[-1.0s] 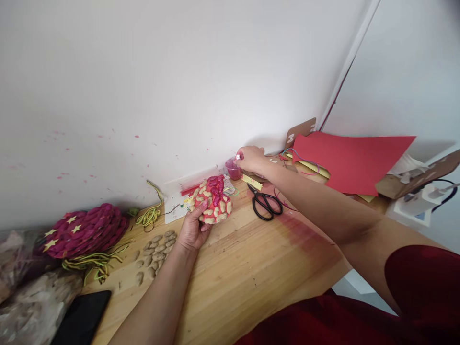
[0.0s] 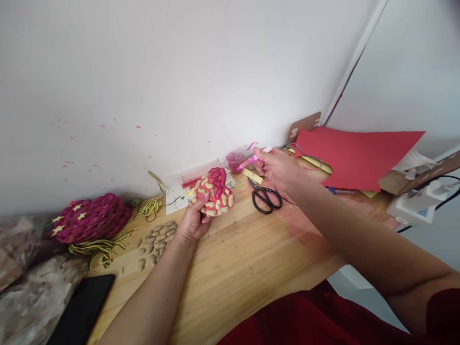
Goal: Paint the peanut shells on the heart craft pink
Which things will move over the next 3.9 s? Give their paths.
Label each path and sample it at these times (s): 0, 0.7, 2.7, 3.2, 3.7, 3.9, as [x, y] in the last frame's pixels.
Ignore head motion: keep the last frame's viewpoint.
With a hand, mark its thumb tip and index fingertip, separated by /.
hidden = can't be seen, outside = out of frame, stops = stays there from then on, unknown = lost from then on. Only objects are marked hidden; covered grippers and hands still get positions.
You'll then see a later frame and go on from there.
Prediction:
peanut shell heart craft: [214, 193] [217, 194] hidden hidden [217, 201] [218, 202]
pink and white paint brush pen: [254, 158] [250, 178] stops
right hand: [250, 144]/[259, 157] [251, 169]/[254, 174] stops

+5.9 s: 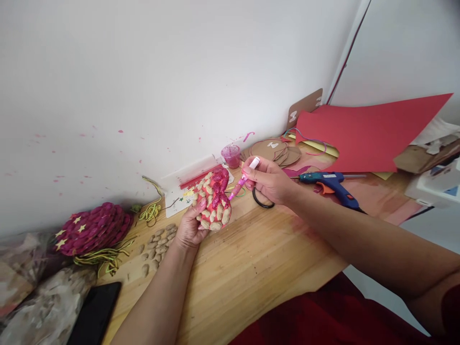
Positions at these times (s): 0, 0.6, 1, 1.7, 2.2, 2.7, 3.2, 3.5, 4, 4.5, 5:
right hand: [241, 169]/[247, 171] [242, 167]/[247, 170] [243, 166]/[248, 168] [237, 184]/[246, 181] [240, 177]/[249, 175] [239, 180]/[246, 178] [239, 174]/[247, 173] [239, 174]/[246, 172] [237, 177]/[245, 176] [237, 178]/[243, 176] [235, 181]/[243, 177]

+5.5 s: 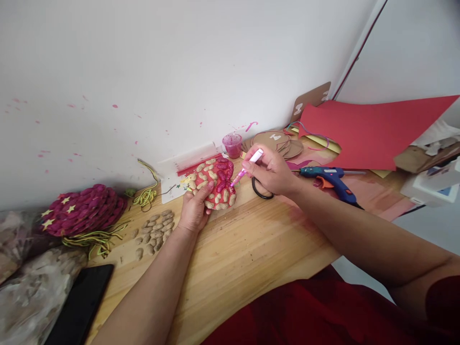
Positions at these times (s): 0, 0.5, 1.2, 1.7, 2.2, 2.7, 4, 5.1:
pink and white paint brush pen: [247, 169] [247, 166] [243, 174] [243, 178] [245, 172] stops
right hand: [239, 165]/[246, 164] [239, 164]/[246, 164] [238, 174]/[244, 174] [238, 177]/[242, 177] [238, 171]/[246, 169] [238, 172]/[246, 170] [240, 169]/[246, 169] [239, 173]/[245, 173]

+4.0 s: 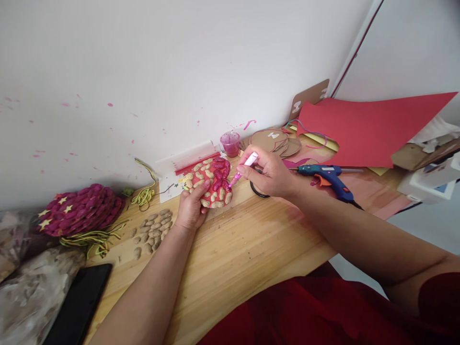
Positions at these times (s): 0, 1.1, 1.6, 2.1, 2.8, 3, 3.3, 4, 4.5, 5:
pink and white paint brush pen: [243, 170] [241, 172] [236, 182] [236, 182] [235, 186] [236, 185] [235, 185] [238, 180] [236, 182] [234, 182]
left hand: [213, 181]/[208, 187] [216, 182]/[210, 191] [218, 183]/[213, 194] stops
right hand: [238, 168]/[244, 168] [236, 172]/[242, 172] [231, 184]/[235, 183] [231, 184]/[235, 183] [230, 191]/[234, 190] [232, 188]/[235, 188] [231, 189]/[234, 188] [233, 182]/[237, 180] [233, 185]/[236, 183] [229, 185]/[232, 185]

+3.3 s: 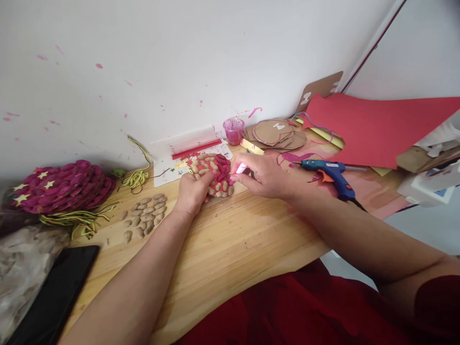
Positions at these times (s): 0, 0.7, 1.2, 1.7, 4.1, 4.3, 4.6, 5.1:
pink and white paint brush pen: [237, 172] [241, 168] [239, 170] [236, 170] [236, 121] [235, 118] [237, 120] [247, 159]
right hand: [233, 176]/[236, 176] [236, 169]/[239, 168] [235, 172]/[239, 171] [231, 172]/[235, 172] [236, 123]/[235, 120] [232, 116]/[236, 116] [233, 115]/[238, 117] [235, 153]/[246, 153]

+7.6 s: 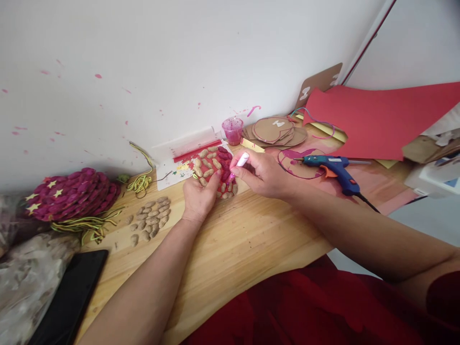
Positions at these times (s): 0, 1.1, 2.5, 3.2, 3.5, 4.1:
pink and white paint brush pen: [238, 168] [236, 175] [238, 175] [238, 173] [242, 166] [246, 161]
left hand: [221, 171]/[222, 171] [221, 172]/[222, 173] [219, 172]/[218, 177] [221, 171]/[218, 183] [218, 167]/[215, 173] [220, 168]/[214, 174]
right hand: [232, 171]/[234, 171] [231, 177]/[235, 179] [232, 178]/[237, 181] [233, 178]/[235, 178] [236, 166]/[239, 168] [240, 163]/[244, 163]

